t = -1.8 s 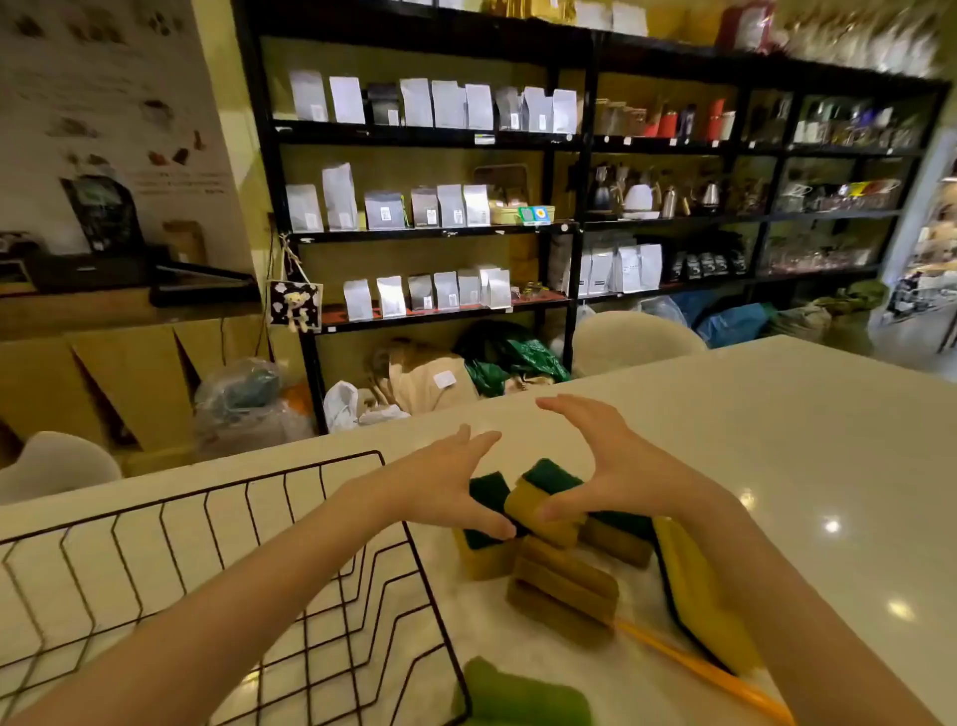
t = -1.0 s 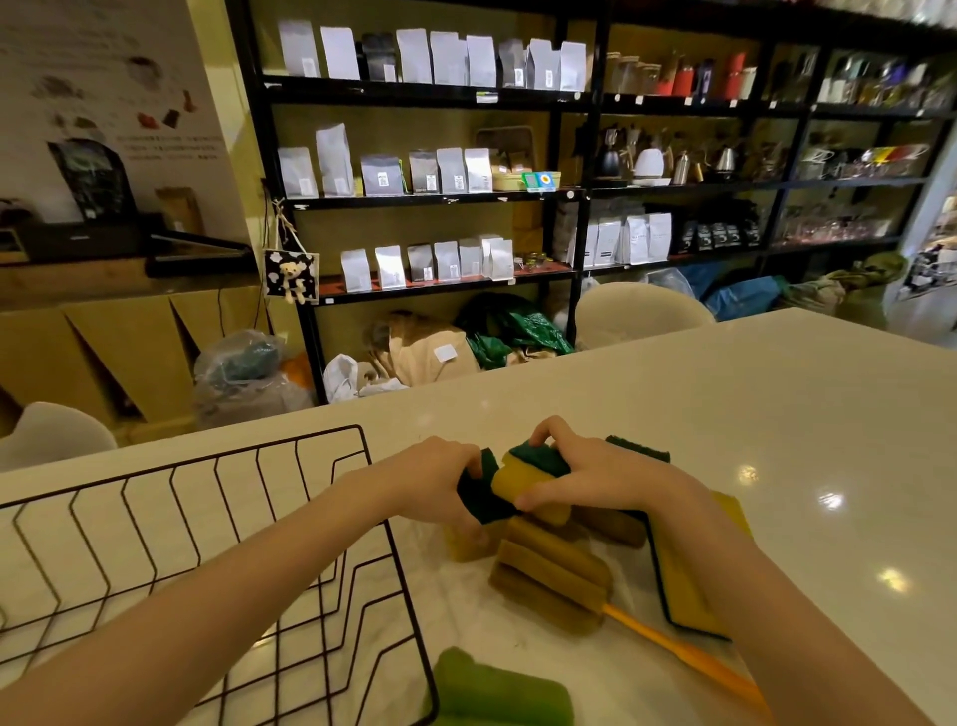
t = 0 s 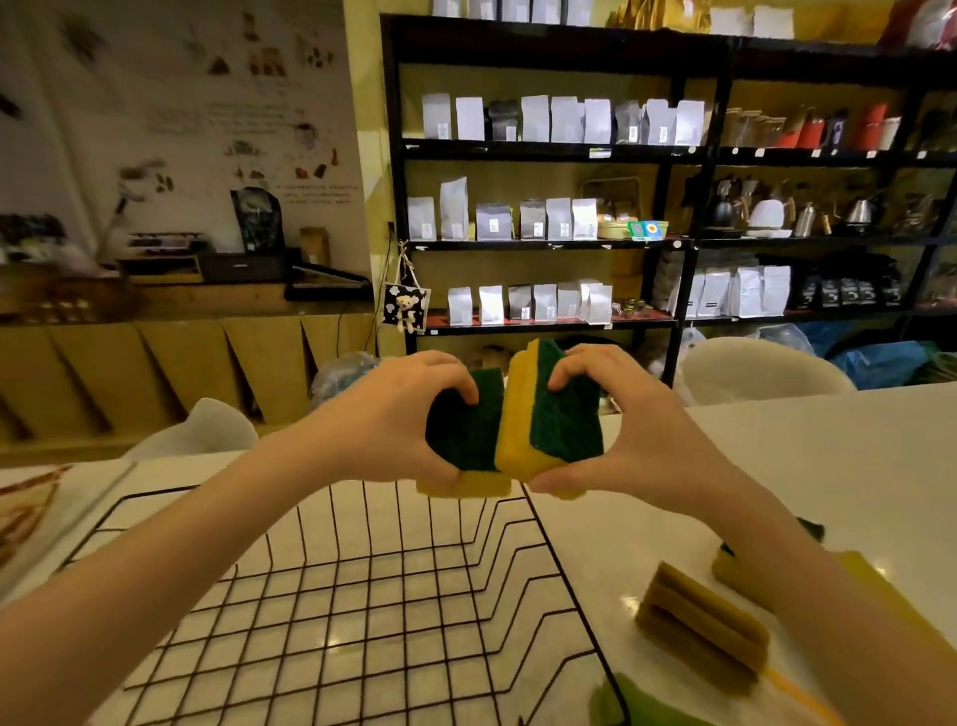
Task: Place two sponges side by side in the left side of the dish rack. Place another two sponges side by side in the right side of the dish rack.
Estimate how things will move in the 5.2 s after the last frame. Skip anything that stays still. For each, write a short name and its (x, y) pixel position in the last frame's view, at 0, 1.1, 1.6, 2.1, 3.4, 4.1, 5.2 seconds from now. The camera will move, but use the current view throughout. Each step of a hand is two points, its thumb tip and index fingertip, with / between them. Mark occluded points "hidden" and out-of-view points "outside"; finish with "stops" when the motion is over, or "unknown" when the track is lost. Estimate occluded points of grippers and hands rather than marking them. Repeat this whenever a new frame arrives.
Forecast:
yellow sponge with green scouring top: (467, 434) (211, 609) (216, 608) (208, 592) stops
yellow sponge with green scouring top: (549, 415) (280, 591) (269, 599) (279, 603) stops
yellow sponge with green scouring top: (755, 566) (755, 566) (755, 566) (755, 566) (798, 560) (798, 558) (771, 540)
yellow sponge with dark green scouring top: (890, 599) hidden hidden hidden (945, 638) (940, 621) (933, 581)
left hand: (468, 468)/(488, 395) (192, 636)/(229, 557) (188, 640)/(227, 565) (276, 603)/(281, 559) (814, 598)/(814, 528) (788, 585)/(813, 542) (770, 576)/(792, 521)
right hand: (531, 488)/(545, 392) (259, 654)/(261, 561) (244, 663)/(248, 569) (302, 587)/(290, 513) (827, 616)/(865, 540) (932, 585)/(937, 587) (886, 609)/(856, 530)

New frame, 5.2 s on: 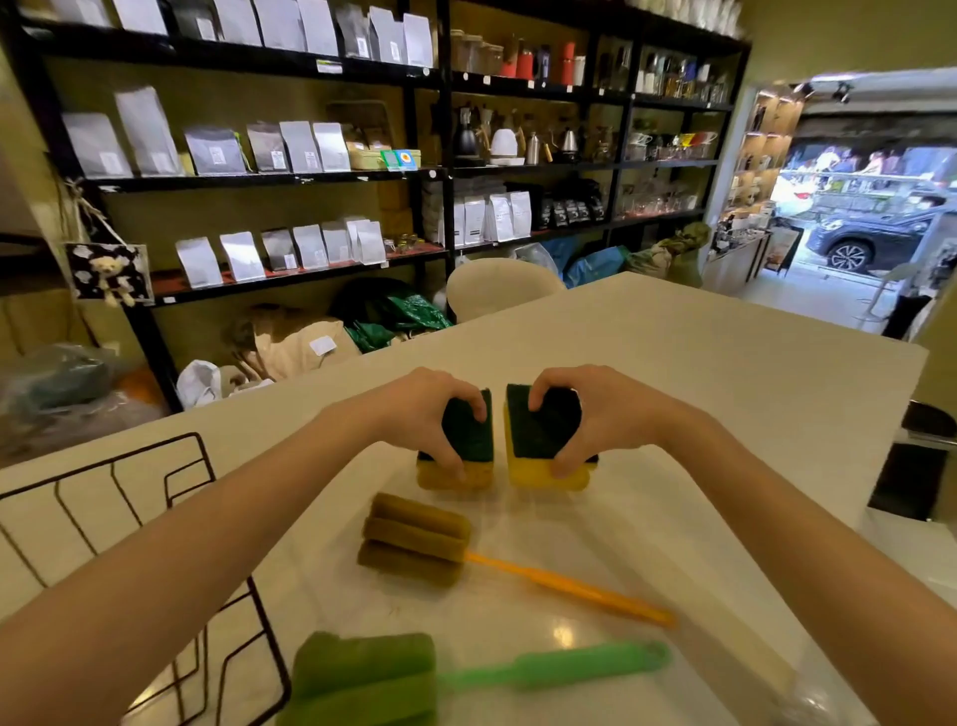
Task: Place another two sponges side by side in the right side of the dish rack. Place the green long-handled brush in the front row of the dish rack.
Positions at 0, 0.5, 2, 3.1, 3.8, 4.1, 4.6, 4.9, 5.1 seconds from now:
yellow sponge with green scouring top: (459, 440) (131, 452) outside stops
yellow sponge with dark green scouring top: (546, 437) (273, 419) (101, 605) (90, 607) stops
green long-handled sponge brush: (456, 678) (456, 678) (456, 678) (456, 678) (475, 546) (342, 506) outside outside outside
left hand: (471, 470)/(489, 414) (178, 483)/(210, 390) (5, 715)/(34, 597) outside/(467, 573) (418, 592)/(449, 504) (261, 573)/(306, 459) outside outside outside
right hand: (545, 465)/(525, 408) (275, 463)/(234, 381) (96, 669)/(70, 573) (515, 665)/(460, 577) (557, 573)/(535, 556) (440, 513)/(411, 500) (1, 605)/outside outside outside

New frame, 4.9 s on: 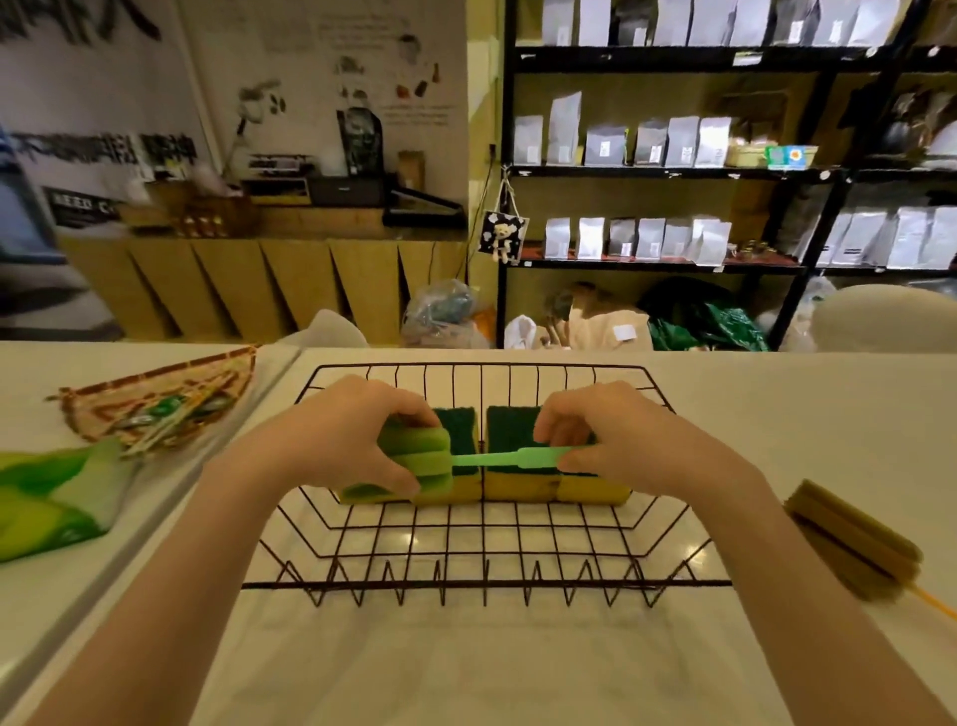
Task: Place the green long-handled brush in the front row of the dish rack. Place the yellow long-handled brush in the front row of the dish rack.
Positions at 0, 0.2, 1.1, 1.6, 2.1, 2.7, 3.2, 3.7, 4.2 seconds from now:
green long-handled sponge brush: (470, 460) (446, 483) (428, 519) (485, 517) stops
yellow long-handled sponge brush: (890, 569) (890, 569) (890, 569) (890, 569) (890, 569) outside outside (569, 407) (542, 309)
left hand: (433, 482)/(456, 420) (408, 504)/(435, 445) (385, 539)/(409, 477) (549, 504)/(580, 434) outside (883, 548)/(907, 535) (817, 441)/(853, 396) (534, 410)/(547, 347) (487, 361)/(411, 249)
right hand: (550, 458)/(525, 441) (524, 476)/(503, 484) (513, 518)/(475, 502) (560, 474)/(520, 444) outside outside outside/(927, 481) (617, 413)/(596, 406) (543, 371)/(534, 355)

